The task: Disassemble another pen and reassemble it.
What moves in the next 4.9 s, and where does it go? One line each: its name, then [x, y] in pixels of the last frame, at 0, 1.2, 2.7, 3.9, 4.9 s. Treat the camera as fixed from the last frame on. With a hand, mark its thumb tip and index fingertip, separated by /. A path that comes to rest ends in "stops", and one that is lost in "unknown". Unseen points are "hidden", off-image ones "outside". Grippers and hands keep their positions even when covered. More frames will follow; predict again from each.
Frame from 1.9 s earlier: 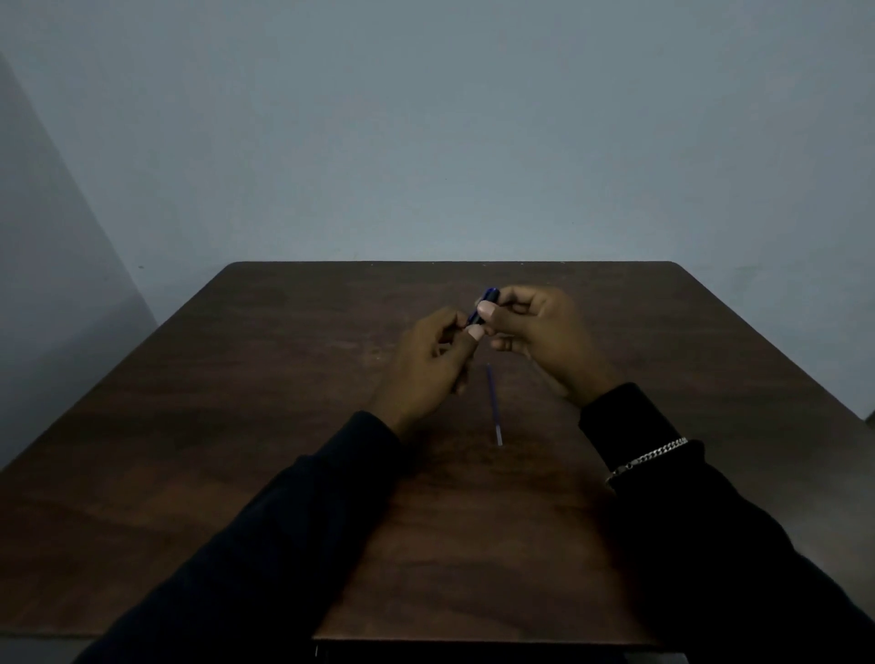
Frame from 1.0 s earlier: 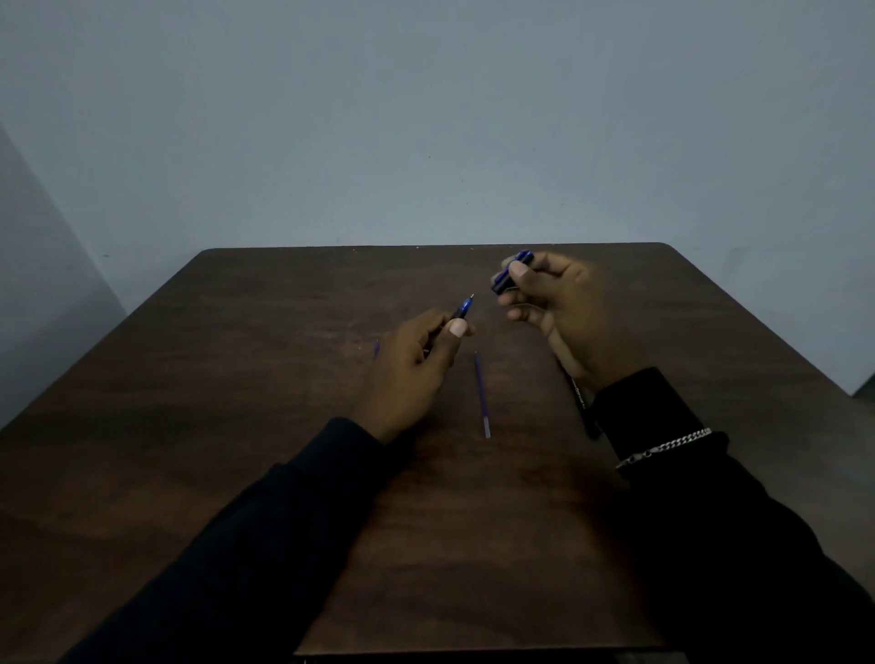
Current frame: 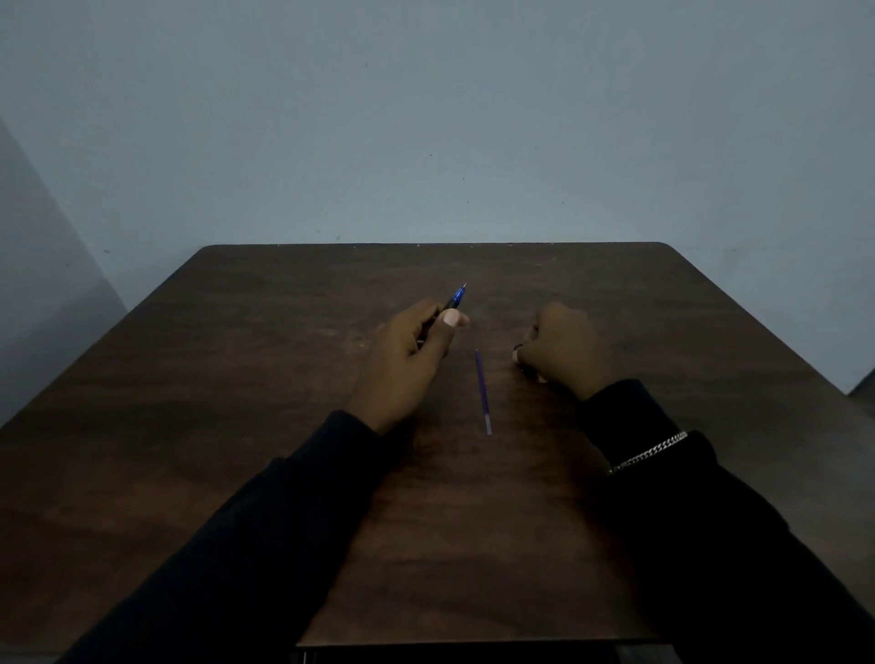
black pen barrel: [429, 329] [439, 343] [436, 358] stops
pen grip section with blue tip: [455, 300] [474, 319] [470, 342] [473, 339] [480, 327]
left hand: [449, 309]/[465, 322] [469, 332]/[476, 348] [469, 352]/[465, 373] [470, 349]/[459, 372] [466, 344]/[455, 369]
right hand: [522, 349]/[533, 348] [461, 311]/[472, 328] [458, 320]/[482, 352] [461, 318]/[469, 342] [469, 337]/[467, 329]

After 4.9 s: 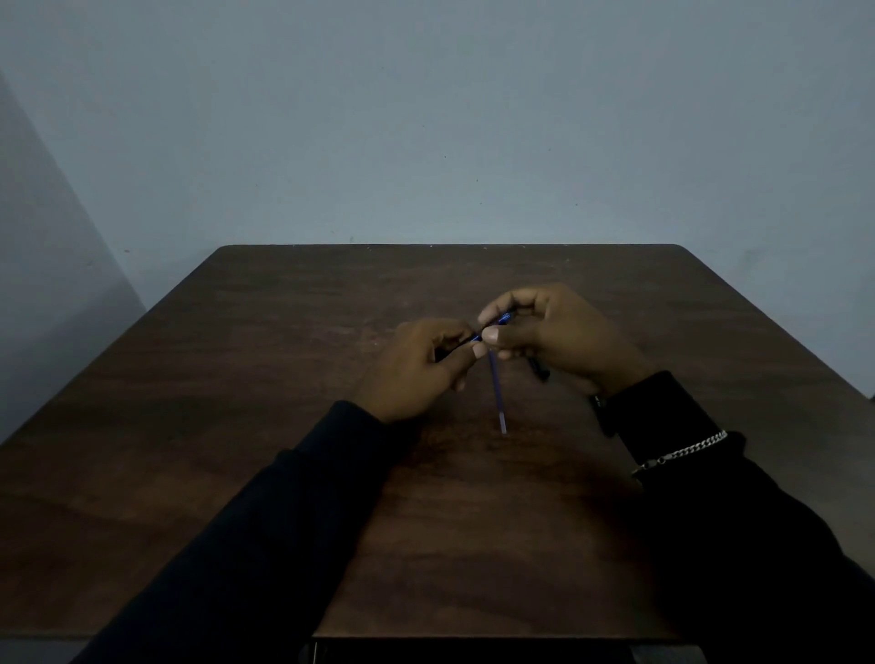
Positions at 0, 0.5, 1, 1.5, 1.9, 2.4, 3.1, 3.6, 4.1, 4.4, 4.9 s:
black pen barrel: [448, 350] [447, 350] [442, 341] [443, 341] [444, 343] [445, 345] [444, 344] [438, 334] [412, 323] [360, 300] [360, 296]
pen grip section with blue tip: [496, 324] [495, 324] [543, 285] [561, 328] [550, 353] [546, 361] stops
blue ink refill: hidden hidden [484, 322] [484, 323] [486, 327] [484, 328] [483, 328] [473, 315] [520, 277] [451, 348] [405, 380]
left hand: [482, 342]/[471, 367] [479, 339]/[466, 366] [471, 329]/[470, 356] [469, 331]/[464, 359] [472, 333]/[464, 363] [472, 335]/[460, 365] [470, 334]/[460, 365] [466, 320]/[461, 348] [409, 294]/[435, 321] [349, 284]/[386, 295] [348, 284]/[382, 293]
right hand: [484, 335]/[483, 327] [493, 323]/[486, 324] [537, 275]/[536, 270] [540, 341]/[552, 313] [536, 352]/[553, 331] [530, 349]/[548, 349] [552, 321]/[569, 343] [469, 325]/[467, 324] [551, 254]/[544, 266] [461, 320]/[462, 311] [412, 353]/[419, 337]

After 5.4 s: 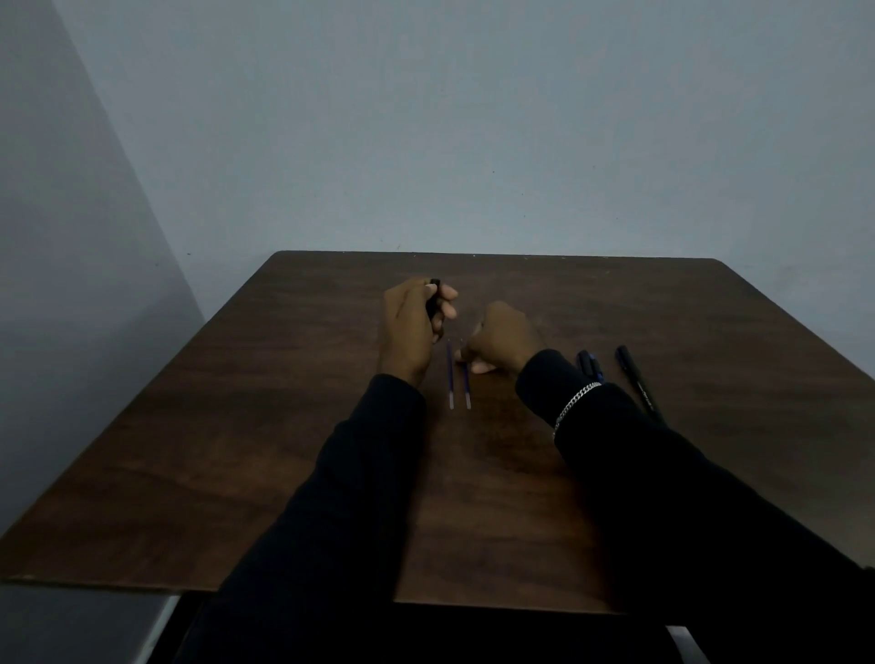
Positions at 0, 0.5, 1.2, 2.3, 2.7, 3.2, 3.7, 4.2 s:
black pen barrel: [433, 304] [434, 306] [486, 337] [490, 337] [488, 333] [486, 331] [495, 334] [497, 336]
blue ink refill: [466, 376] [481, 396] stops
blue ink refill: hidden hidden [556, 404] [559, 274] [531, 296] [525, 305] [536, 308] [538, 309]
left hand: [422, 292]/[452, 301] [423, 292]/[453, 304] [505, 328]/[517, 341] [502, 326]/[516, 341] [501, 321]/[513, 338] [503, 321]/[509, 337] [513, 321]/[525, 338] [512, 324]/[526, 341]
right hand: [462, 355]/[468, 348] [467, 343]/[479, 342] [546, 375]/[543, 370] [564, 262]/[560, 265] [534, 285]/[531, 285] [520, 301]/[520, 301] [581, 320]/[583, 326] [602, 353]/[608, 348]

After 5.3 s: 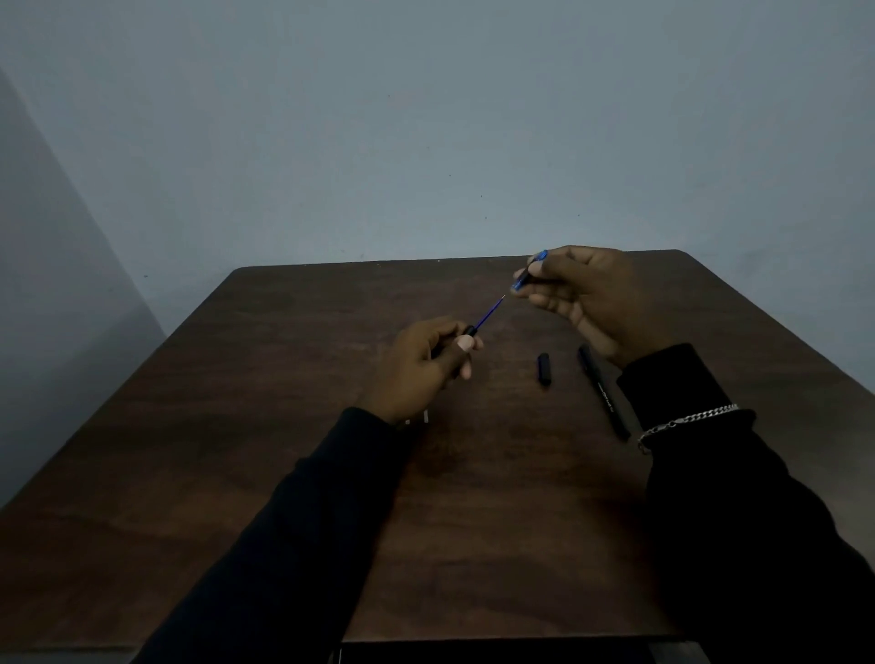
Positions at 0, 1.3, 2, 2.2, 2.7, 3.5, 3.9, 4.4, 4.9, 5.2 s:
pen grip section with blue tip: [529, 271] [505, 287] [487, 313] [486, 315] [492, 334] [494, 329] [496, 337] [490, 336] [489, 334] [494, 325]
right hand: [535, 268]/[530, 270] [507, 284]/[505, 280] [491, 310]/[488, 303] [488, 318]/[486, 312] [481, 297]/[516, 352] [485, 322]/[488, 318] [483, 298]/[513, 350] [480, 316]/[510, 347] [479, 319]/[504, 343] [483, 331]/[485, 320]

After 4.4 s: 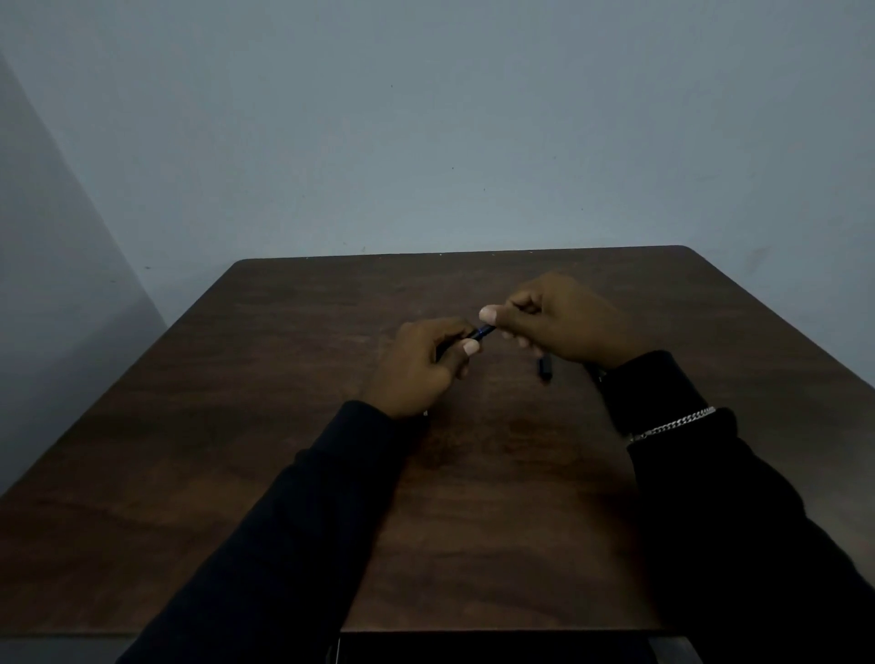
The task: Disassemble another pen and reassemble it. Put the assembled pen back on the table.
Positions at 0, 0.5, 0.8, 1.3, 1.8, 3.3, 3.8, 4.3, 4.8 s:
black pen barrel: [448, 346] [448, 346] [446, 342] [436, 328] [440, 329] [449, 337] [532, 380] [576, 405] [581, 402]
dark pen cap with blue clip: [545, 367] [545, 367] [545, 367] [545, 367] [542, 373] [483, 303] [543, 331] [566, 358] [570, 359]
pen grip section with blue tip: [491, 327] [489, 325] [494, 316] [474, 295] [477, 295] hidden hidden hidden hidden
left hand: [471, 338]/[475, 353] [469, 336]/[471, 352] [468, 332]/[472, 348] [455, 319]/[455, 341] [457, 318]/[457, 341] [465, 326]/[470, 348] [540, 356]/[530, 367] [574, 386]/[570, 389] [577, 382]/[574, 384]
right hand: [482, 309]/[511, 341] [480, 311]/[505, 337] [484, 323]/[486, 312] [519, 280]/[554, 308] [525, 367]/[527, 358] [486, 287]/[499, 288] [532, 328]/[547, 328] [570, 355]/[580, 346] [589, 340]/[592, 346]

